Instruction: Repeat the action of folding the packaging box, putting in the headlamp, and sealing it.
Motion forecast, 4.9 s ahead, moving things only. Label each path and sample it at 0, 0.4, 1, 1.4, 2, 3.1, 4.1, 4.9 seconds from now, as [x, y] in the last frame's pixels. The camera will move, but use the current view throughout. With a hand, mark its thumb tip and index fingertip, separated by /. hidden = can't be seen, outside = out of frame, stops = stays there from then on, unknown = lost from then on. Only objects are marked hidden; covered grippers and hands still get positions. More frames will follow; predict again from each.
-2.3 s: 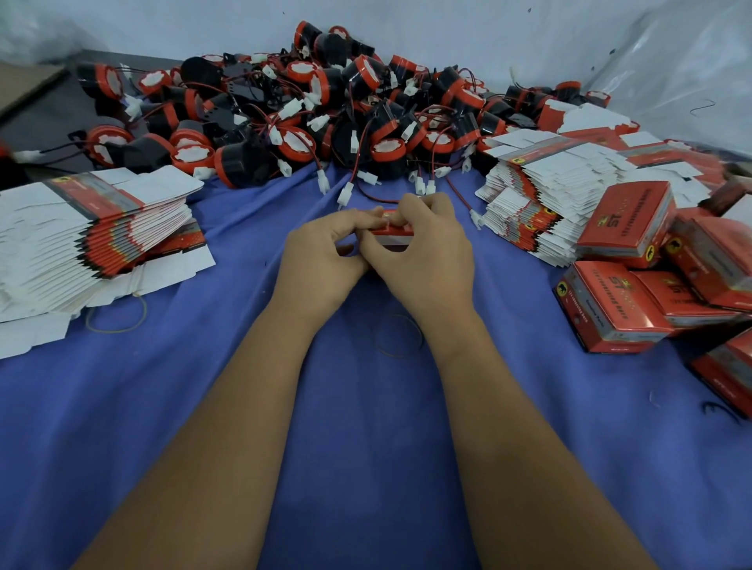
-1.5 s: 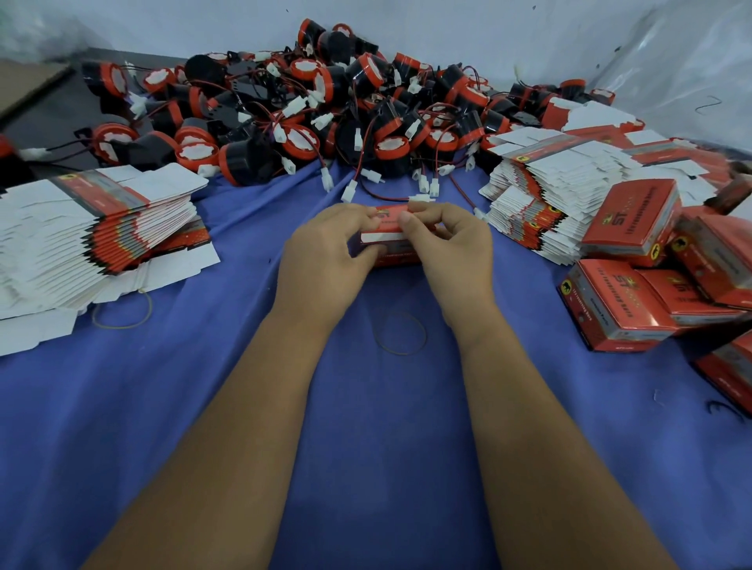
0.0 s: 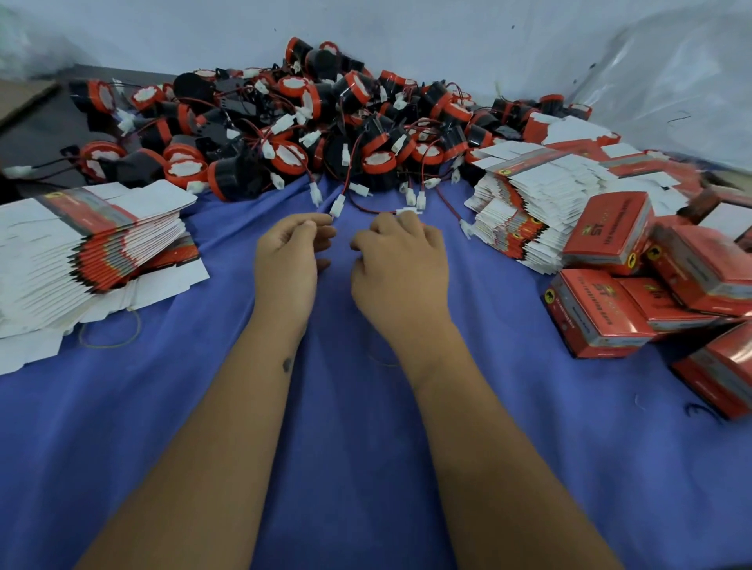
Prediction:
red headlamp box: hidden [535, 281] [523, 270] stops
red headlamp box: [103, 208] [103, 208] [81, 210] [161, 212] [335, 209] [346, 216] [369, 246] [371, 255]
left hand: [307, 223]/[332, 218] [319, 232]/[341, 225] [165, 252]/[141, 221] [160, 197]/[181, 202] [324, 219]/[336, 149] [310, 194]/[314, 149] [342, 219]/[356, 181] [348, 237]/[365, 222]
right hand: [364, 256]/[362, 248] [461, 252]/[455, 243] [325, 276]/[313, 270] [334, 269]/[321, 262] [383, 229]/[372, 226] [357, 219]/[375, 171] [380, 233]/[379, 199] [384, 238]/[383, 219]

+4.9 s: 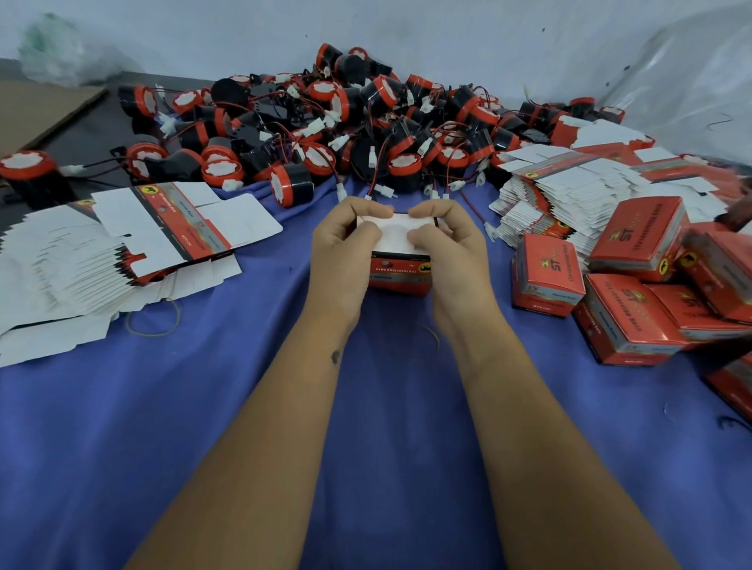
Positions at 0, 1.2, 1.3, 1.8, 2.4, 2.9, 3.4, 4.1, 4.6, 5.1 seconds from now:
red headlamp box: [397, 253] [296, 191] [278, 196] [289, 192] [330, 190] [327, 190] [332, 190] [373, 205] [376, 217] [377, 223]
black and red headlamp: [401, 136] [401, 136] [401, 136] [397, 135] [376, 222] [378, 224] [376, 233] [411, 240] [459, 183] [383, 229]
left hand: [374, 237]/[391, 222] [318, 200]/[279, 211] [305, 199]/[265, 216] [312, 198]/[268, 204] [341, 195]/[313, 195] [327, 195]/[318, 190] [328, 194]/[327, 189] [372, 209]/[352, 205] [396, 243]/[353, 202] [381, 259]/[373, 218]
right hand: [409, 238]/[409, 219] [386, 230]/[386, 204] [380, 222]/[379, 197] [398, 189]/[381, 186] [430, 249]/[432, 261] [399, 235]/[397, 210] [421, 193]/[385, 209] [387, 247]/[404, 217] [440, 203]/[478, 165] [386, 257]/[379, 200]

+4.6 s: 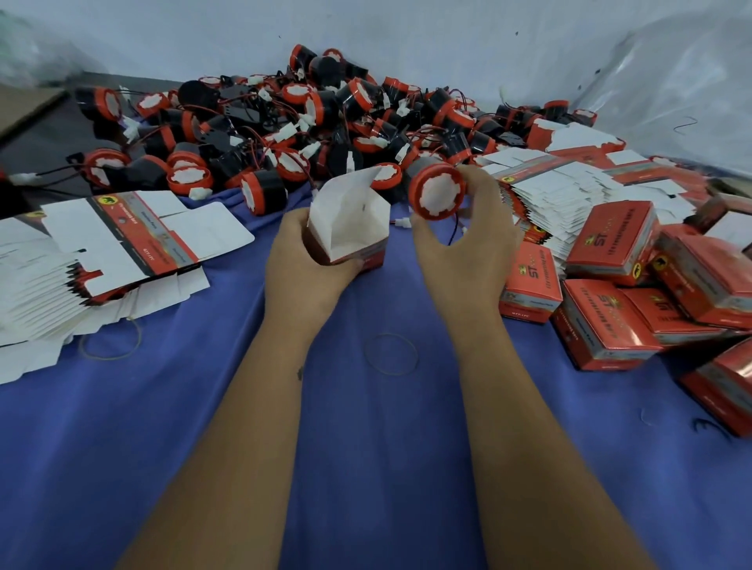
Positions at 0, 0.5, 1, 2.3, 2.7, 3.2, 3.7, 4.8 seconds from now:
red headlamp box: [350, 226] [352, 232] [356, 230] [366, 265] [366, 263] [365, 254] stops
black and red headlamp: [435, 189] [359, 238] [355, 240] [346, 254] [343, 249] [342, 249] hidden [340, 245]
left hand: [372, 251]/[327, 210] [357, 268]/[347, 227] [362, 272]/[344, 222] [357, 244]/[358, 221] [349, 236]/[349, 225] [351, 237]/[347, 224] [344, 247]/[345, 238] [363, 233]/[350, 218]
right hand: [415, 211]/[452, 172] [361, 268]/[353, 208] [346, 252]/[359, 233] [397, 217]/[379, 206] [381, 217]/[388, 235] [412, 216]/[408, 204] [336, 245]/[340, 238] [381, 237]/[378, 229]

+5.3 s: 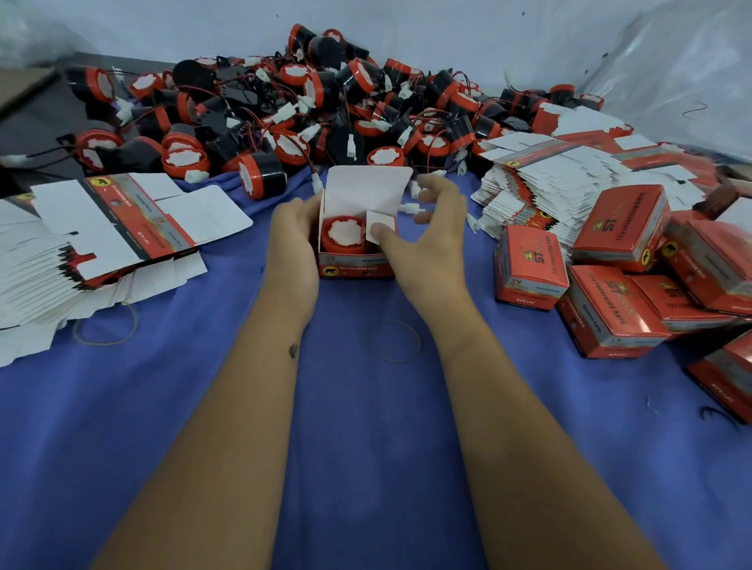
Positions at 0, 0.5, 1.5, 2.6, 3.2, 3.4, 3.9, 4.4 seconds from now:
red headlamp box: [358, 239] [358, 245] [373, 242] [370, 238] [373, 230] [390, 227] [436, 234] [481, 241]
left hand: [312, 199]/[357, 193] [317, 227]/[338, 206] [357, 228]/[364, 201] [359, 252]/[366, 212] [352, 240]/[366, 219] [361, 251]/[384, 217] [374, 268]/[390, 250] [261, 255]/[238, 198]
right hand: [377, 225]/[414, 181] [413, 244]/[377, 225] [388, 233]/[383, 207] [402, 255]/[388, 239] [372, 246]/[391, 243] [383, 240]/[408, 236] [475, 232]/[463, 212] [348, 257]/[339, 253]

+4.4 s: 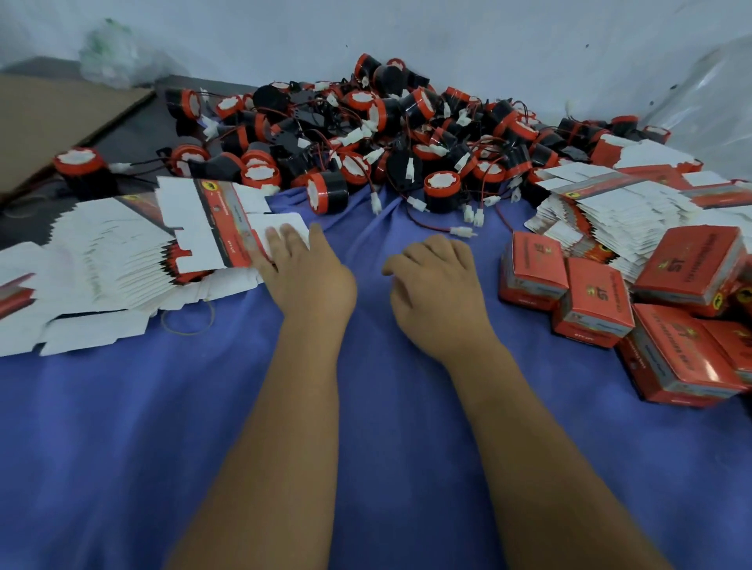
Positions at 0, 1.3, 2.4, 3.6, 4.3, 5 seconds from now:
red headlamp box: [229, 223] [387, 247] [449, 234] [427, 248] [430, 252] [430, 258]
left hand: [320, 266]/[305, 212] [341, 214]/[354, 211] [426, 277]/[423, 194] [376, 196]/[410, 190] [396, 235]/[414, 184] [416, 248]/[429, 208]
right hand: [404, 275]/[394, 270] [457, 251]/[455, 215] [507, 226]/[494, 224] [442, 234]/[441, 218] [440, 248]/[436, 209] [437, 258]/[437, 224]

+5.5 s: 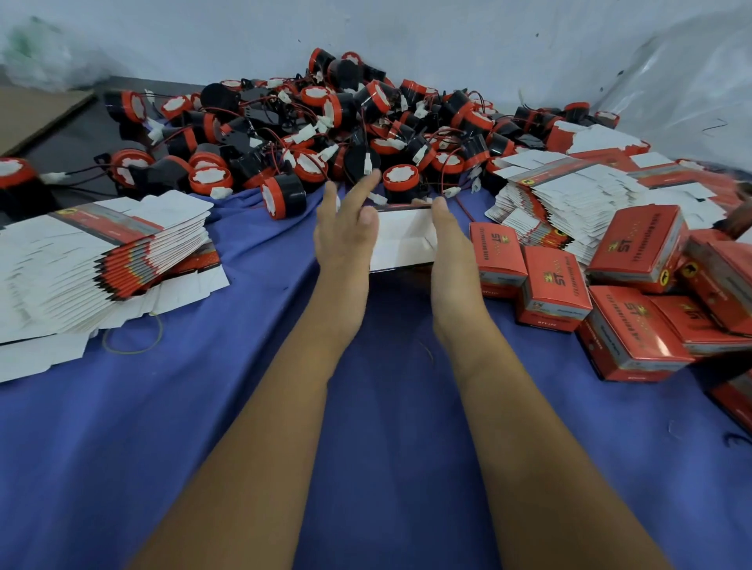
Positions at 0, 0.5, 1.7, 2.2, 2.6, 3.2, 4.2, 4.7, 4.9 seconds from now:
red headlamp box: [402, 237] [314, 208] [332, 200] [334, 210] [349, 232] [352, 225] [349, 246] [359, 255] [360, 256]
black and red headlamp: [402, 182] [402, 182] [404, 208] [423, 209] [390, 202] [347, 239] [328, 247] [341, 254] [340, 254]
left hand: [394, 188]/[374, 161] [327, 213]/[290, 212] [359, 218]/[323, 208] [359, 234]/[307, 207] [362, 268]/[343, 221] [358, 274]/[343, 231] [346, 237]/[336, 211] [351, 249]/[356, 219] [356, 248]/[356, 225]
right hand: [429, 202]/[398, 211] [400, 234]/[404, 209] [380, 227]/[427, 186] [415, 202]/[423, 206] [367, 227]/[418, 167] [354, 258]/[345, 236] [361, 228]/[370, 249] [367, 226]/[364, 212] [367, 239]/[379, 209]

